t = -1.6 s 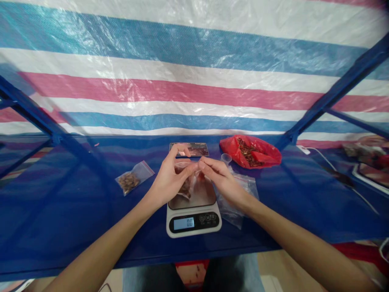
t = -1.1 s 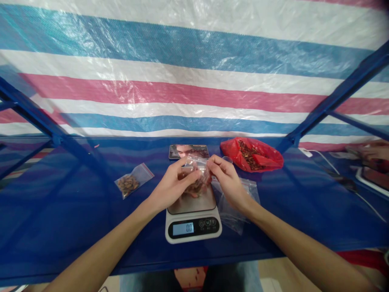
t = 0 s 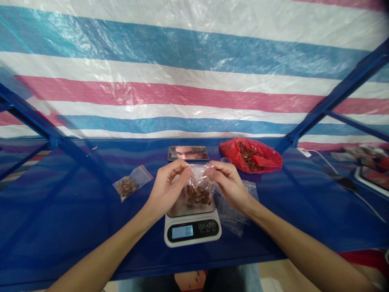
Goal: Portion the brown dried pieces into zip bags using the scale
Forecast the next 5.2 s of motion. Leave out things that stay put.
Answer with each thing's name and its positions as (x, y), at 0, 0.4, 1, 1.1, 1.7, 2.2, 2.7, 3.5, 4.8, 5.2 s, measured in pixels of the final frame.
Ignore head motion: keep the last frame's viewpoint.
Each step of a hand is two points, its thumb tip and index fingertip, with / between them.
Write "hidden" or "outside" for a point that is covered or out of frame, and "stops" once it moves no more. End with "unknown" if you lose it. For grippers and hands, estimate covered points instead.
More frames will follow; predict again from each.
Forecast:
filled clear zip bag: (198, 187) (202, 194) (179, 161) (151, 144) (136, 172) (141, 169) hidden hidden hidden hidden
left hand: (196, 168)/(193, 178) (202, 176)/(199, 185) (168, 149)/(169, 152) (144, 137)/(145, 141) (148, 156)/(144, 158) (146, 155)/(146, 154) (154, 154)/(158, 155) stops
right hand: (204, 170)/(207, 182) (200, 176)/(208, 190) (222, 151)/(215, 158) (246, 135)/(237, 139) (237, 152)/(231, 146) (240, 152)/(233, 145) (243, 148)/(239, 150) (238, 144)/(236, 144) (227, 158)/(219, 160) (245, 145)/(237, 145)

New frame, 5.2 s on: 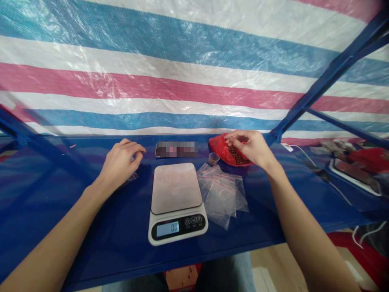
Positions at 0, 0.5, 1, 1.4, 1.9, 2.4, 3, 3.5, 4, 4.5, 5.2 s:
right hand: (232, 139)/(225, 140) (232, 149)/(223, 147) (232, 140)/(226, 139) (222, 145)/(216, 143) (217, 155)/(207, 150) (232, 156)/(224, 151) (226, 140)/(223, 142) (212, 154)/(211, 158) (212, 148)/(211, 153) (231, 149)/(227, 145) (232, 145)/(226, 145)

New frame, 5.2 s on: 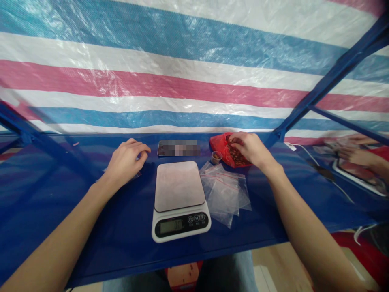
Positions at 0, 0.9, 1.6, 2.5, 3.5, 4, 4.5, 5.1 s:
right hand: (234, 144)/(229, 144) (216, 151)/(217, 144) (215, 149)/(214, 149) (191, 158)/(184, 161) (196, 160)/(194, 165) (217, 152)/(214, 154) (236, 152)/(231, 150) (235, 149)/(231, 153)

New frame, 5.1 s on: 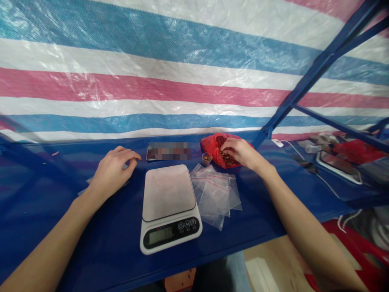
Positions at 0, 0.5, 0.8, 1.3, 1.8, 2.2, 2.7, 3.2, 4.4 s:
right hand: (225, 149)/(221, 153) (205, 156)/(202, 158) (220, 145)/(213, 146) (224, 150)/(219, 151) (215, 146)/(213, 147) (207, 154)/(202, 156) (203, 153)/(202, 150) (216, 153)/(203, 152) (216, 145)/(214, 147)

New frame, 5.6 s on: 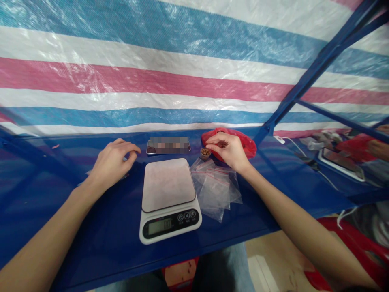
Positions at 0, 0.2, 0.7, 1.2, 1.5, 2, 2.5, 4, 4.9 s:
small clear plastic cup: (205, 154) (205, 154) (205, 154) (205, 154) (205, 154) (205, 154) (204, 154) (171, 177) (171, 177)
empty clear zip bag: (215, 195) (215, 195) (215, 195) (215, 195) (215, 195) (215, 195) (215, 195) (214, 194) (163, 146)
left hand: (136, 152)/(141, 155) (136, 152)/(141, 155) (137, 153)/(141, 156) (136, 152)/(141, 155) (134, 152)/(139, 155) (134, 152)/(140, 154) (134, 152)/(141, 155) (134, 151)/(141, 153) (172, 142)/(181, 130)
right hand: (204, 145)/(207, 145) (204, 145)/(205, 145) (206, 143)/(205, 144) (211, 141)/(205, 141) (213, 156)/(206, 158) (201, 227)/(198, 230) (204, 156)/(199, 139) (214, 184)/(219, 180) (178, 136)/(171, 139)

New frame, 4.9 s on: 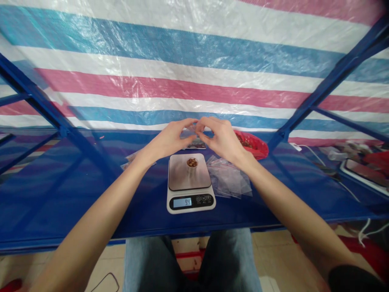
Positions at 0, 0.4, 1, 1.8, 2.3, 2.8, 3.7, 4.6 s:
empty clear zip bag: (195, 136) (185, 140) (154, 147) stops
brown dried piece: hidden hidden hidden hidden hidden (182, 178) (182, 178) (190, 159)
left hand: (196, 137)/(203, 129) (180, 137)/(186, 135) (158, 145)/(159, 143) (160, 147)/(162, 147) stops
right hand: (201, 133)/(195, 134) (196, 141)/(185, 140) (236, 147)/(232, 144) (197, 152)/(196, 151) (189, 163)/(188, 162) (194, 158)/(190, 161) (187, 175)/(186, 178) (192, 160)/(190, 163)

